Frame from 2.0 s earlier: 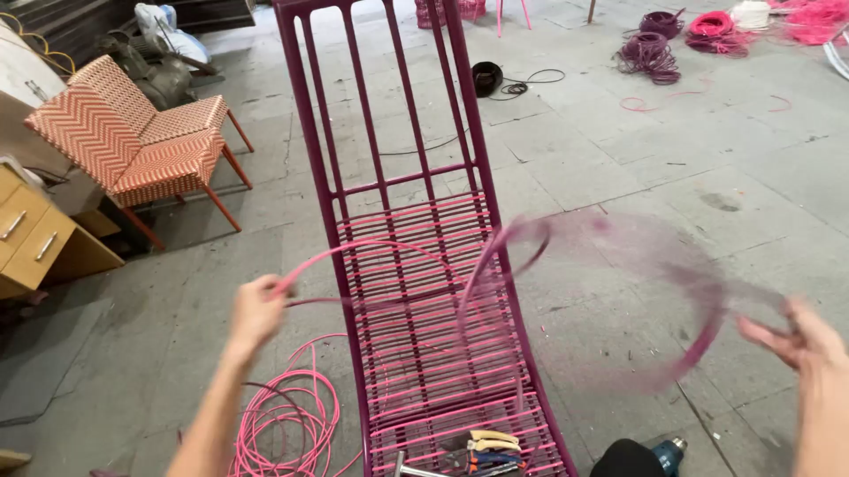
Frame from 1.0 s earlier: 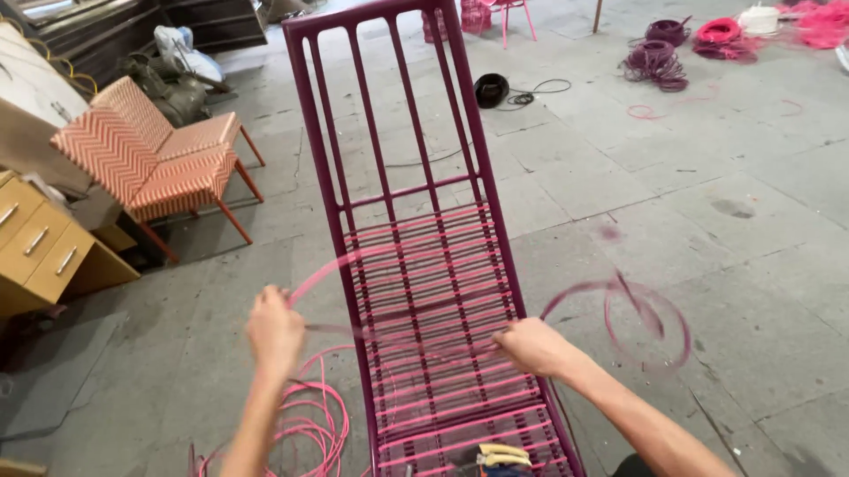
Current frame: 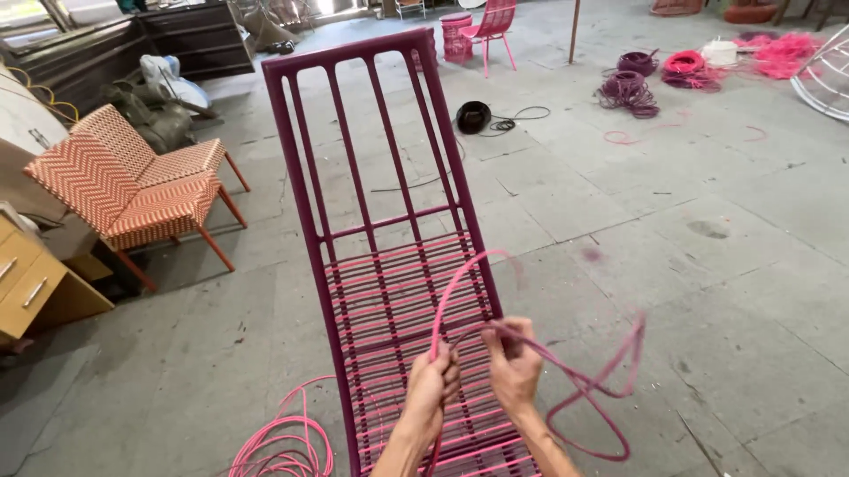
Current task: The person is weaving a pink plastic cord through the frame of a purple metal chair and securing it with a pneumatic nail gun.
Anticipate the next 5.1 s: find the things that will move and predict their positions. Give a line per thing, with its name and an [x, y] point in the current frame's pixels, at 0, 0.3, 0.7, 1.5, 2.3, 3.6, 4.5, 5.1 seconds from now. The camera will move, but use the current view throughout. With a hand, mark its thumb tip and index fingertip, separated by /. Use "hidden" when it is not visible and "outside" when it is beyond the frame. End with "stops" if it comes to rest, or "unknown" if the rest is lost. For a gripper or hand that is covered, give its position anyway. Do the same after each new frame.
pink plastic cord: [438, 318] [357, 280] [216, 308] [195, 328] [249, 322] [342, 294] [366, 300] [416, 321]
purple plastic cord: [544, 352] [498, 303] [451, 319] [411, 346] [381, 336] [428, 349] [462, 310] [470, 359]
left hand: [447, 347]/[454, 361] [363, 319]/[379, 333] [206, 363]/[213, 366] [210, 356]/[223, 366] [261, 336]/[268, 351] [383, 329]/[386, 341] [394, 324]/[403, 341] [437, 360]/[442, 373]
right hand: [485, 331]/[494, 321] [564, 343]/[559, 348] [697, 251]/[687, 252] [689, 336]/[692, 328] [475, 335]/[480, 342] [519, 374]/[502, 382] [513, 313]/[508, 320] [498, 365]/[503, 375]

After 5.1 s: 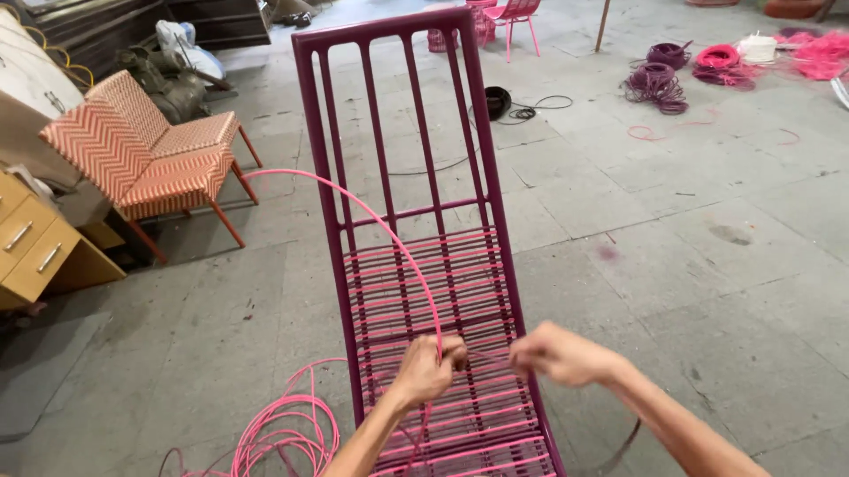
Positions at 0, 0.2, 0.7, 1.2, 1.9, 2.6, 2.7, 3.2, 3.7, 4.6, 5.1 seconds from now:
pink plastic cord: [434, 311] [382, 298] [260, 297] [369, 292] [163, 327] [395, 361] [404, 417] [374, 358] [418, 330] [282, 378] [292, 359]
purple plastic cord: [488, 355] [481, 331] [307, 283] [442, 326] [388, 337] [403, 399] [393, 416] [346, 395] [404, 322] [295, 423] [298, 378]
left hand: [453, 353]/[458, 366] [408, 349]/[420, 355] [265, 338]/[270, 318] [402, 332]/[407, 350] [164, 376]/[177, 373] [358, 426]/[379, 395] [371, 433]/[390, 422] [315, 382]/[340, 350] [369, 334]/[367, 332] [385, 342]/[396, 333] [435, 331]/[442, 314]
right hand: [517, 364]/[522, 374] [551, 335]/[544, 345] [546, 352]/[545, 363] [480, 324]/[490, 334] [593, 333]/[596, 344] [423, 386]/[430, 378] [420, 387]/[423, 383] [466, 352]/[483, 367] [478, 346]/[478, 365] [502, 292]/[465, 298] [473, 297]/[453, 308]

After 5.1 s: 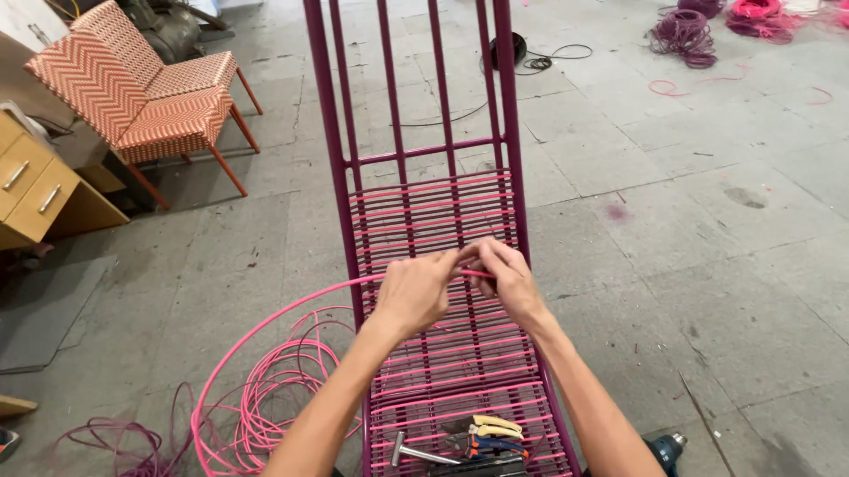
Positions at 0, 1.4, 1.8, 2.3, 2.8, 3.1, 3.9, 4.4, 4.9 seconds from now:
pink plastic cord: [305, 299] [267, 228] [283, 307] [316, 339] [336, 300] [309, 274] [287, 268] [284, 280] [351, 335]
purple plastic cord: [312, 318] [454, 238] [464, 275] [328, 357] [349, 321] [345, 303] [318, 294] [329, 310] [360, 347]
left hand: [447, 276]/[454, 260] [410, 220]/[411, 214] [422, 283]/[440, 269] [459, 307]/[466, 303] [463, 239]/[474, 234] [469, 186]/[477, 183] [470, 178]/[485, 165] [484, 180]/[488, 178] [509, 289]/[522, 278]
right hand: [484, 244]/[463, 256] [523, 269]/[511, 268] [496, 277]/[489, 279] [488, 309]/[479, 315] [501, 221]/[498, 222] [525, 178]/[522, 175] [504, 159]/[499, 166] [515, 166]/[527, 151] [551, 274]/[548, 281]

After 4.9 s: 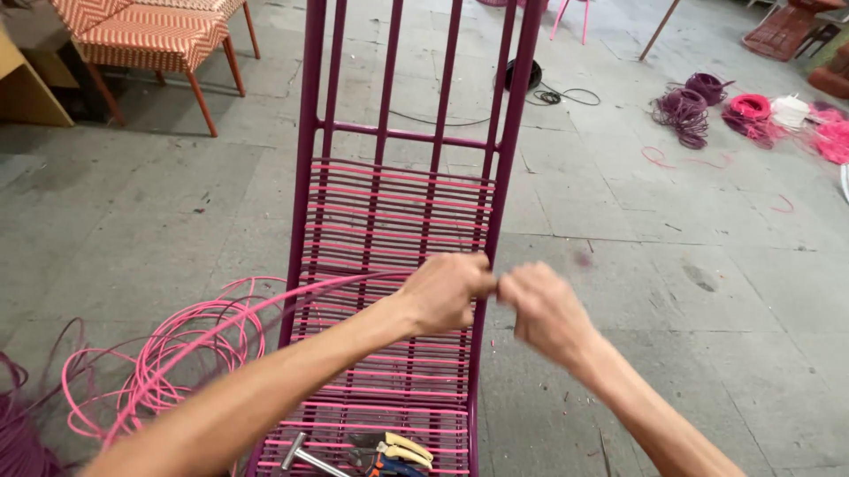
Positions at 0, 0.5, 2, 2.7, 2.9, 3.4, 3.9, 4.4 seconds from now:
pink plastic cord: [285, 295] [271, 226] [300, 191] [314, 190] [315, 194] [249, 223] [236, 222] [242, 211]
purple plastic cord: [292, 311] [283, 250] [309, 215] [314, 207] [318, 211] [272, 260] [263, 259] [261, 243]
left hand: [468, 293]/[485, 285] [453, 180]/[462, 187] [478, 158]/[488, 159] [486, 161]/[498, 157] [487, 159]/[499, 156] [480, 157]/[492, 148] [488, 161]/[492, 150] [483, 149]/[489, 144]
right hand: [516, 290]/[511, 296] [538, 220]/[535, 223] unknown

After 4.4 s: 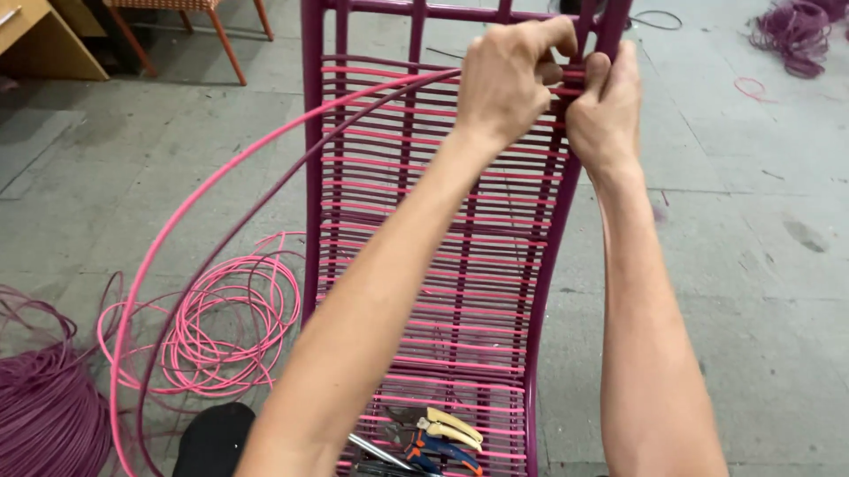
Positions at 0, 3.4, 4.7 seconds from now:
pink plastic cord: [239, 159] [277, 133] [296, 129]
purple plastic cord: [265, 199] [296, 170] [307, 164]
left hand: [556, 61]/[566, 52] [552, 72]/[549, 73] unknown
right hand: [598, 50]/[591, 57] [614, 48]/[595, 73] [600, 58]/[585, 74]

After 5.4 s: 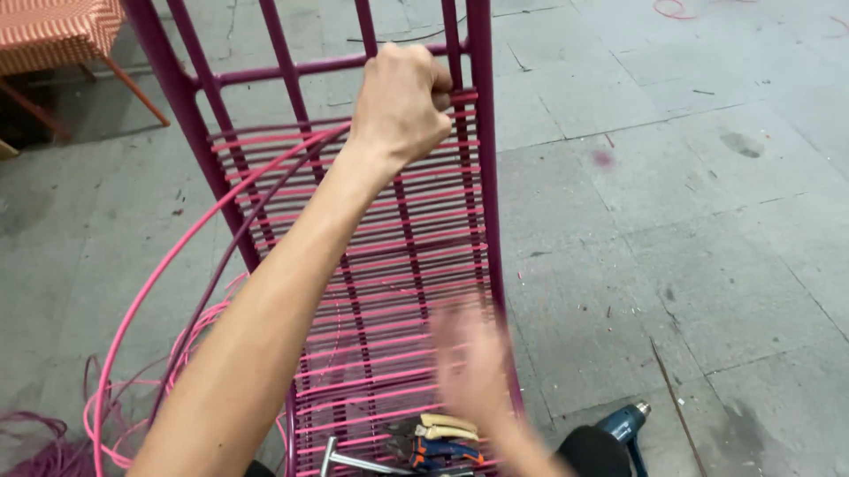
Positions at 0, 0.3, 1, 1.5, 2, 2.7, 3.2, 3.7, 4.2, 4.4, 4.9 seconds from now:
pink plastic cord: [206, 219] [214, 216] [242, 184] [246, 224] [290, 259] [262, 235] [255, 233] [247, 240] [275, 198] [276, 196] [269, 203]
purple plastic cord: [232, 245] [244, 243] [267, 208] [252, 237] [321, 224] [290, 217] [289, 203] [275, 217] [301, 179] stops
silver pneumatic nail gun: [423, 467] [423, 467] [423, 467] [423, 467] [423, 467] [423, 467] [423, 467] [487, 312] [532, 202] [526, 196] [524, 190]
left hand: [429, 95]/[445, 86] [433, 106]/[438, 105] [443, 116]/[454, 112] [433, 160]/[464, 135] [451, 128]/[466, 118] [446, 108]/[464, 100] [448, 99]/[468, 89] [446, 105]/[459, 102] [446, 101]/[449, 96] [451, 100]/[447, 94] [451, 109]/[441, 103]

